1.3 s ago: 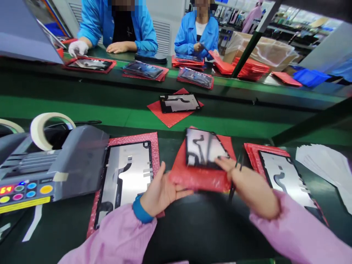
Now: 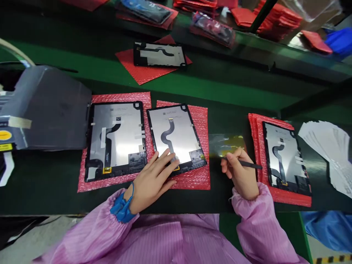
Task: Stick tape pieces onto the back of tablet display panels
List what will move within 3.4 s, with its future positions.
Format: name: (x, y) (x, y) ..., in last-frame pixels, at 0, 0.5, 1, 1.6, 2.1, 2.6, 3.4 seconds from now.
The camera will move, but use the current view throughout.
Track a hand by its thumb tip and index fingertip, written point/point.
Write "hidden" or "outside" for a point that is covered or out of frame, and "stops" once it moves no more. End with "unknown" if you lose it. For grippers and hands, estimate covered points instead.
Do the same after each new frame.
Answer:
black tweezers: (243, 163) (202, 169) (202, 170) (211, 171) (206, 162) (193, 162) (176, 134)
white tape strip: (8, 169) (8, 169) (8, 169) (8, 169) hidden hidden (163, 143)
left hand: (173, 177)/(179, 162) (172, 178)/(176, 162) (172, 177)/(177, 163) (175, 184)/(186, 168) unknown
right hand: (224, 153)/(231, 161) (185, 164)/(194, 171) (185, 166)/(193, 173) (196, 164)/(202, 170) (196, 154)/(189, 161) (164, 192)/(175, 162) (156, 144)/(172, 138)

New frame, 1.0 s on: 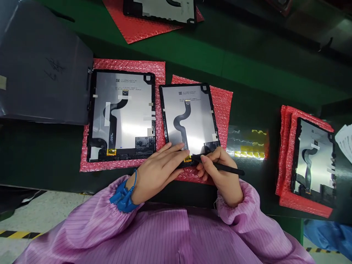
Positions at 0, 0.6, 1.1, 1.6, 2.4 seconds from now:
black tweezers: (220, 166) (231, 168) (230, 159) (222, 160) (195, 118)
white tape strip: outside outside hidden hidden (176, 128)
left hand: (182, 168)/(190, 153) (186, 175)/(200, 160) unknown
right hand: (200, 158)/(207, 166) (214, 158)/(218, 164) (221, 148)/(206, 154) (185, 199)/(195, 155) (169, 128)/(189, 123)

